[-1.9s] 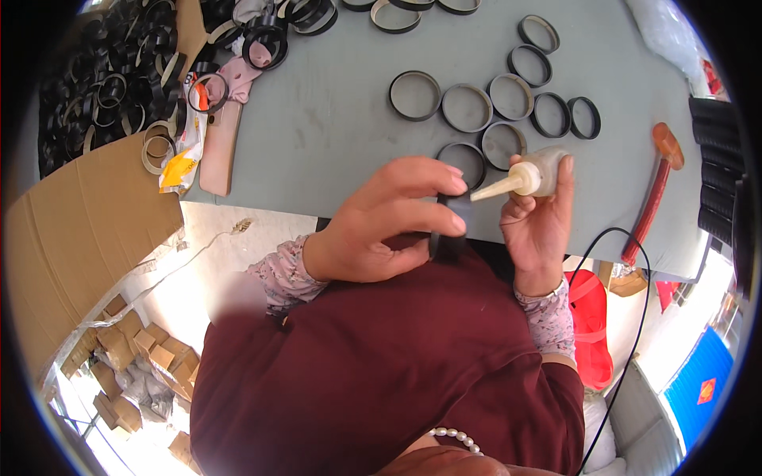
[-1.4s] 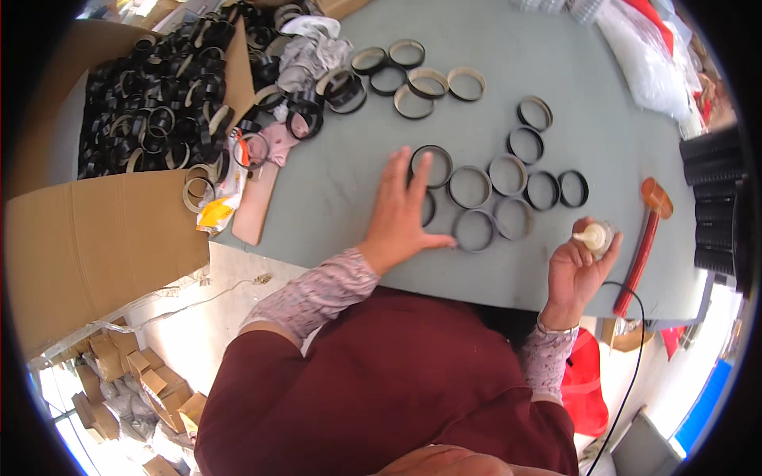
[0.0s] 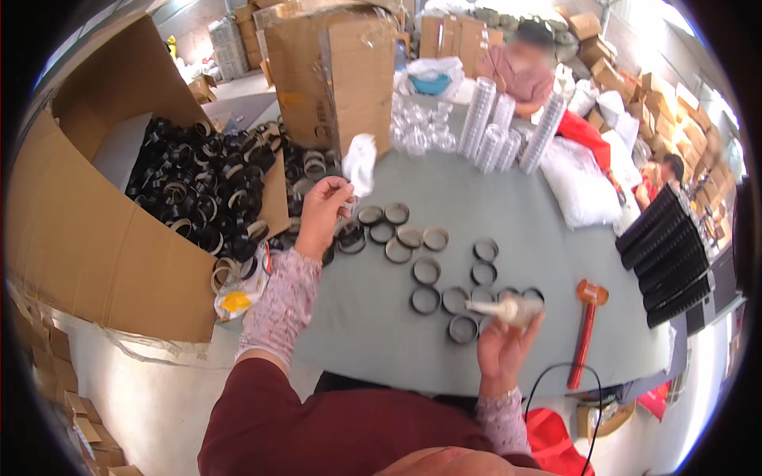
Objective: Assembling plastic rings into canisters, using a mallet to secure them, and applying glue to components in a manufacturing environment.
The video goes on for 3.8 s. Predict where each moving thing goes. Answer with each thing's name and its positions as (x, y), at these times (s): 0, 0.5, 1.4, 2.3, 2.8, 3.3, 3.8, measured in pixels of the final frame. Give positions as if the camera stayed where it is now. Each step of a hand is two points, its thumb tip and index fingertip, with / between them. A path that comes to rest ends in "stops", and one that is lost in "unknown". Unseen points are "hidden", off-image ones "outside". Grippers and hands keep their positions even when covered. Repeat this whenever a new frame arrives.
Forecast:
translucent glue bottle with long nozzle: (514, 311) (545, 352) (583, 381) (587, 367) (563, 336) (551, 329) (542, 341)
white cloth: (358, 165) (496, 338) (393, 339) (399, 307) (314, 301) stops
black plastic ring: hidden hidden hidden hidden hidden (327, 234) (370, 316)
black plastic ring: hidden hidden hidden hidden hidden (331, 234) (398, 315)
black plastic ring: hidden hidden hidden hidden hidden (328, 234) (371, 315)
left hand: (349, 188)/(349, 189) (438, 331)/(451, 320) (371, 350)/(360, 351) (377, 300)/(380, 293) (276, 246)/(257, 232) (337, 248)/(326, 224) (380, 332)/(377, 287)
right hand: (544, 313)/(519, 297) (557, 365)/(548, 323) (609, 393)/(599, 364) (605, 386)/(589, 355) (584, 340)/(569, 326) (577, 330)/(557, 313) (566, 342)/(545, 325)

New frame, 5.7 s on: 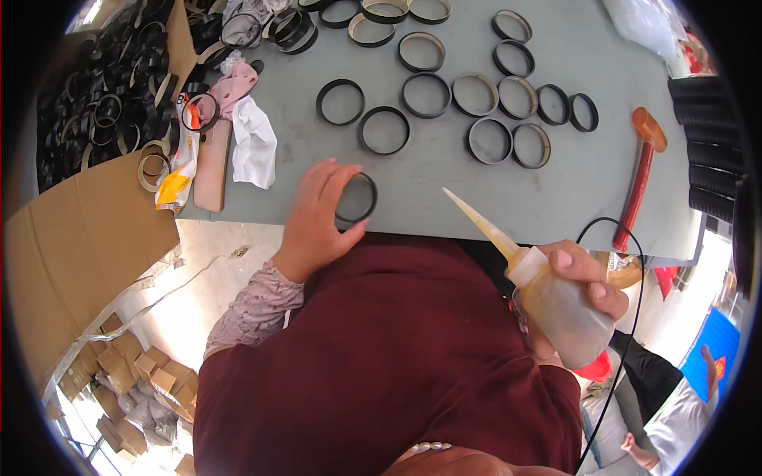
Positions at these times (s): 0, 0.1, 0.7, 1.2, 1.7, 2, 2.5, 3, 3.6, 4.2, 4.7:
translucent glue bottle with long nozzle: (555, 300) (558, 297) (516, 314) (509, 302) (536, 283) (560, 252) (541, 182) (601, 198) (589, 192) (589, 254) (510, 311)
black plastic ring: (354, 196) (348, 197) (406, 215) (413, 222) (424, 222) (431, 239) (433, 246) (443, 171) stops
black plastic ring: (383, 131) (383, 131) (383, 131) (383, 131) (383, 131) (383, 131) (383, 131) (383, 131) (386, 125) (400, 195) (416, 223)
left hand: (359, 216)/(354, 168) (355, 219)/(354, 165) (368, 171)/(424, 208) (383, 184)/(428, 209) (424, 277)/(418, 169) (425, 269)/(433, 202) (426, 253)/(441, 229) (403, 155)/(402, 98) (389, 153)/(382, 101) (362, 160)/(405, 176) (372, 165)/(435, 223)
right hand: (518, 362)/(600, 299) (525, 364)/(604, 290) (485, 359)/(564, 308) (469, 346)/(544, 291) (497, 342)/(561, 259) (580, 274)/(576, 200) (582, 169)/(534, 159) (629, 206)/(602, 177) (624, 202)/(591, 169) (613, 287)/(615, 209) (477, 374)/(557, 304)

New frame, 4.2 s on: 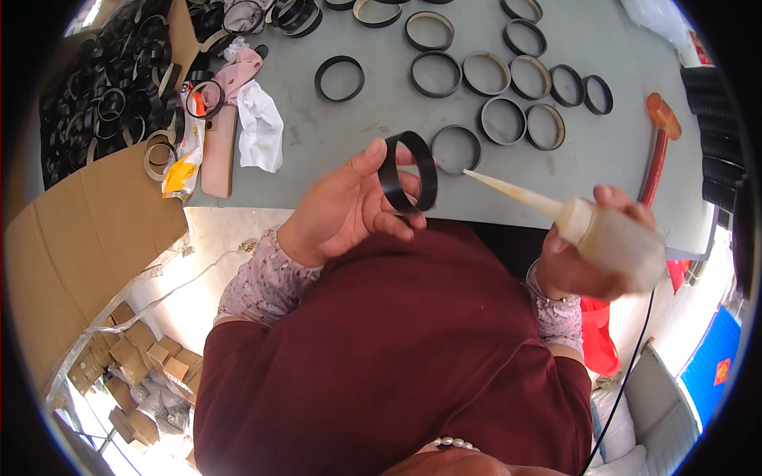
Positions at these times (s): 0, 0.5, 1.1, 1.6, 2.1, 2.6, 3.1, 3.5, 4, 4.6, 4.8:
translucent glue bottle with long nozzle: (605, 238) (525, 295) (538, 290) (582, 259) (566, 181) (601, 167) (615, 225) (585, 287) (606, 273) (522, 294) (526, 290)
black plastic ring: (408, 173) (425, 202) (429, 200) (453, 221) (468, 242) (480, 147) stops
black plastic ring: (339, 79) (339, 79) (339, 79) (339, 79) (339, 79) (339, 79) (409, 158) (385, 144) (358, 154) (418, 206) (416, 204)
left hand: (368, 138)/(414, 155) (379, 143)/(445, 203) (427, 238)/(427, 151) (433, 255)/(446, 172) (440, 238)/(460, 224) (420, 136)/(397, 77) (375, 142)/(422, 140) (375, 155)/(396, 131) (367, 175)/(356, 122) (366, 148)/(439, 207) (373, 153)/(436, 198)
right hand: (629, 274)/(630, 192) (488, 362)/(576, 288) (505, 343)/(587, 270) (598, 300)/(614, 216) (610, 165)/(556, 147) (634, 172)/(602, 146) (638, 274)/(634, 181) (544, 371)/(630, 278) (605, 366)/(644, 247) (485, 344)/(571, 287) (482, 337)/(571, 276)

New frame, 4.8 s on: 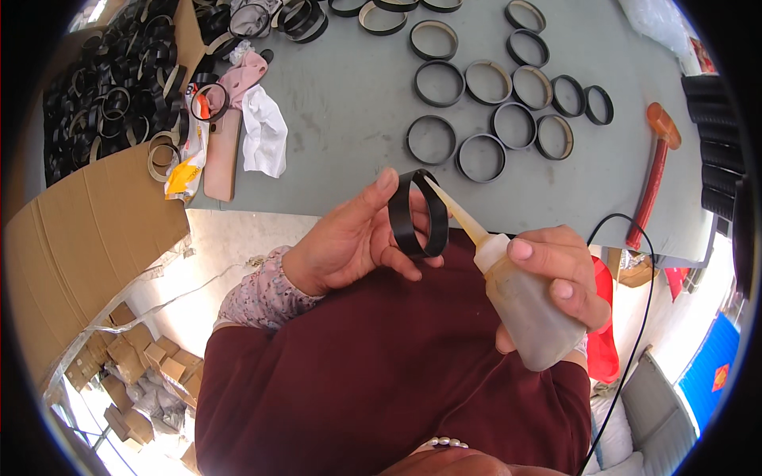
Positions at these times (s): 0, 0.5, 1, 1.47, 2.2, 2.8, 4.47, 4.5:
translucent glue bottle with long nozzle: (524, 300) (538, 299) (573, 264) (563, 167) (626, 102) (619, 110) (525, 270) (525, 270)
black plastic ring: (418, 213) (423, 210) (441, 226) (449, 229) (487, 164) stops
black ring with beige lining: outside outside outside outside outside (457, 0) (425, 178) (425, 178)
left hand: (377, 162)/(437, 207) (423, 259)/(422, 160) (431, 255)/(439, 194) (428, 241)/(447, 221) (410, 20)/outside (464, 70)/outside (387, 130)/(437, 165) (387, 131)/(436, 163)
right hand: (480, 346)/(567, 287) (496, 353)/(573, 279) (568, 323)/(600, 221) (605, 151)/(557, 139) (660, 118)/(624, 78) (650, 121)/(617, 85) (477, 318)/(568, 249) (477, 317)/(568, 247)

